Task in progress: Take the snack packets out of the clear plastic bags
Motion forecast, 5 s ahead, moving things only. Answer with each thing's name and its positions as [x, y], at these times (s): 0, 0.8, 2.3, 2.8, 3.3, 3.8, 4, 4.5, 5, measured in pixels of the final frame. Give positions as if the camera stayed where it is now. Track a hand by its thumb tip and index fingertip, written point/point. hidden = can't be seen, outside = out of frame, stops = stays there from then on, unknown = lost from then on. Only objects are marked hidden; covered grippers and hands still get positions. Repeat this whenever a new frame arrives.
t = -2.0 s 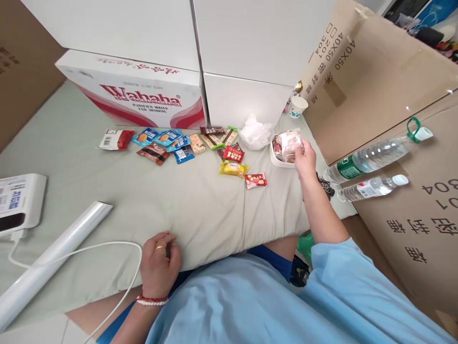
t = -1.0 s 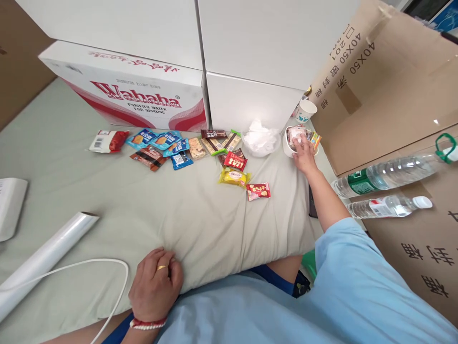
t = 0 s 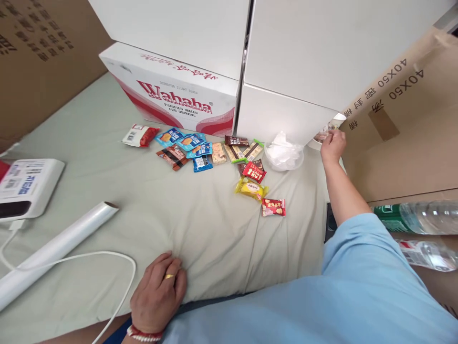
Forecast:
clear plastic bag: hidden [255, 218] [177, 288] [209, 256] [210, 257] [212, 261] [206, 264] [209, 268] [206, 256]
left hand: [178, 266]/[184, 262] [179, 272]/[186, 267] [168, 293]/[178, 283] [208, 268]/[207, 260] [202, 271]/[202, 260] [205, 267]/[210, 267] [192, 266]/[196, 272] [193, 266]/[193, 253] [146, 258]/[158, 260]
right hand: [331, 135]/[329, 128] [270, 221]/[275, 216] [280, 152]/[287, 142] [222, 259]/[225, 255] [211, 264]/[214, 260] [212, 269]/[216, 255] [219, 254]/[225, 250] [223, 261]/[229, 254] [261, 245]/[264, 240]

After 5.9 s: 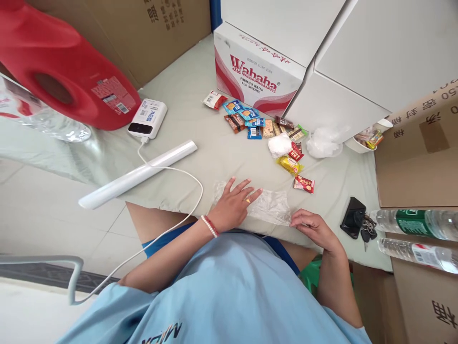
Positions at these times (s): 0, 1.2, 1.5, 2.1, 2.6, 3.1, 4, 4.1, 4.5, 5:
clear plastic bag: [263, 204] [254, 200] [252, 197] [246, 190] [247, 195] stops
white wad of plastic bags: [279, 145] [279, 145] [275, 144] [279, 145] [279, 145] [277, 143] [287, 160] stops
green-edged wafer packets: [290, 132] [290, 132] [290, 132] [290, 132] [290, 132] [290, 132] [280, 131] [284, 132] [292, 135] [296, 130]
yellow snack packet: [289, 164] [289, 164] [289, 164] [289, 164] [289, 164] [281, 159] [301, 176] stops
left hand: [244, 205]/[261, 191] [220, 228]/[225, 220] [225, 211]/[231, 212] [238, 177]/[236, 163] [238, 185]/[235, 170] [234, 187]/[231, 169] unknown
right hand: [294, 224]/[289, 228] [266, 164]/[269, 166] [272, 149]/[269, 144] [262, 224]/[255, 211] [260, 195]/[258, 180] [277, 160]/[274, 150] [275, 140]/[283, 133] [279, 141]/[288, 138] [286, 134]/[294, 137] [294, 144]/[301, 129]

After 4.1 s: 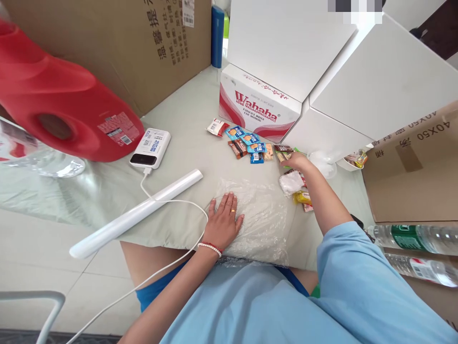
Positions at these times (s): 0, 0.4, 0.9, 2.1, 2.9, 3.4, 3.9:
clear plastic bag: [256, 220] [257, 220] [256, 223] [251, 227] [251, 224] [256, 213] [251, 206]
green-edged wafer packets: [285, 156] [291, 157] [297, 155] [251, 212] [254, 216] [254, 216] [259, 217]
left hand: [241, 214]/[238, 197] [242, 215]/[239, 197] [242, 215]/[239, 197] [234, 211]/[233, 194] [213, 256]/[233, 241] [227, 208]/[222, 211] [249, 219]/[258, 213]
right hand: [281, 164]/[288, 161] [286, 157]/[293, 159] [296, 168]/[301, 154] [260, 222]/[255, 206] [281, 266]/[271, 256] [287, 216]/[285, 219] [266, 193]/[263, 181]

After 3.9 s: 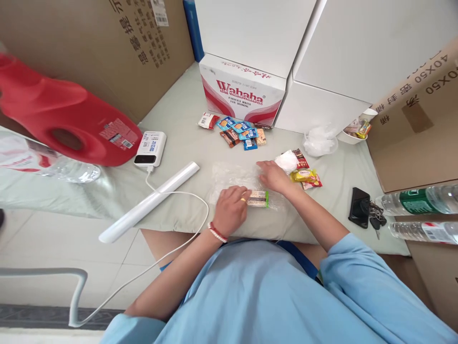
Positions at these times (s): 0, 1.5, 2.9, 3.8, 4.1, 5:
clear plastic bag: [247, 189] [252, 199] [255, 199] [249, 198] [265, 202] [317, 181]
green-edged wafer packets: [256, 199] [244, 199] [250, 199] [248, 197] [266, 201] [318, 179]
left hand: [243, 200]/[252, 193] [236, 182]/[234, 190] [250, 216]/[255, 197] [245, 198]/[240, 189] [270, 223]/[278, 223] [270, 204]/[267, 194]
right hand: [261, 176]/[257, 165] [253, 207]/[245, 209] [275, 199]/[276, 193] [257, 198]/[253, 191] [277, 201]/[273, 206] [324, 182]/[327, 175]

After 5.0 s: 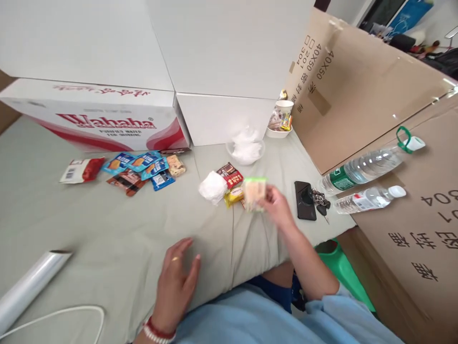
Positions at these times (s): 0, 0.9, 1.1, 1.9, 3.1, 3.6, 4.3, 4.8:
clear plastic bag: [255, 196] [285, 117] [280, 111] [276, 121] stops
white wad of plastic bags: [213, 187] [213, 187] [213, 187] [213, 187] [238, 152] [232, 157] stops
green-edged wafer packets: [255, 193] [285, 117] [280, 111] [276, 121] stops
clear plastic bag: hidden hidden hidden [204, 171] [148, 303] [174, 280] [204, 275] [185, 271]
right hand: [256, 198]/[261, 186] [296, 108]/[293, 111] [272, 117]/[270, 119] [213, 168]/[226, 168] [241, 148]/[245, 138] [184, 270]/[190, 259] [210, 239]/[218, 235] [227, 236]/[233, 224]

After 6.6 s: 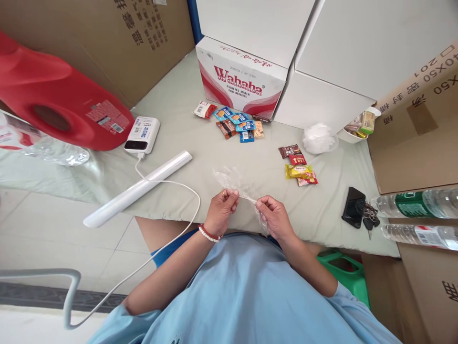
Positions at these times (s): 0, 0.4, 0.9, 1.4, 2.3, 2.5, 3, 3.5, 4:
clear plastic bag: [242, 191] [243, 196] [243, 196] [248, 190] [256, 196] [246, 193] [248, 191] [247, 191] [245, 195]
dark brown snack bar: [262, 118] [262, 118] [262, 118] [262, 118] [262, 118] [262, 118] [262, 118] [262, 127] [241, 186]
left hand: [241, 190]/[234, 199] [254, 212]/[245, 203] [230, 199]/[227, 202] [206, 197]/[202, 196] [237, 185]/[234, 170] [229, 183]/[224, 168] stops
right hand: [256, 202]/[258, 207] [251, 203]/[252, 200] [262, 191]/[266, 189] [287, 194]/[291, 193] [284, 191]/[281, 183] [265, 188]/[264, 175] [270, 133]/[270, 125] [271, 132]/[270, 134] [244, 194]/[242, 182]

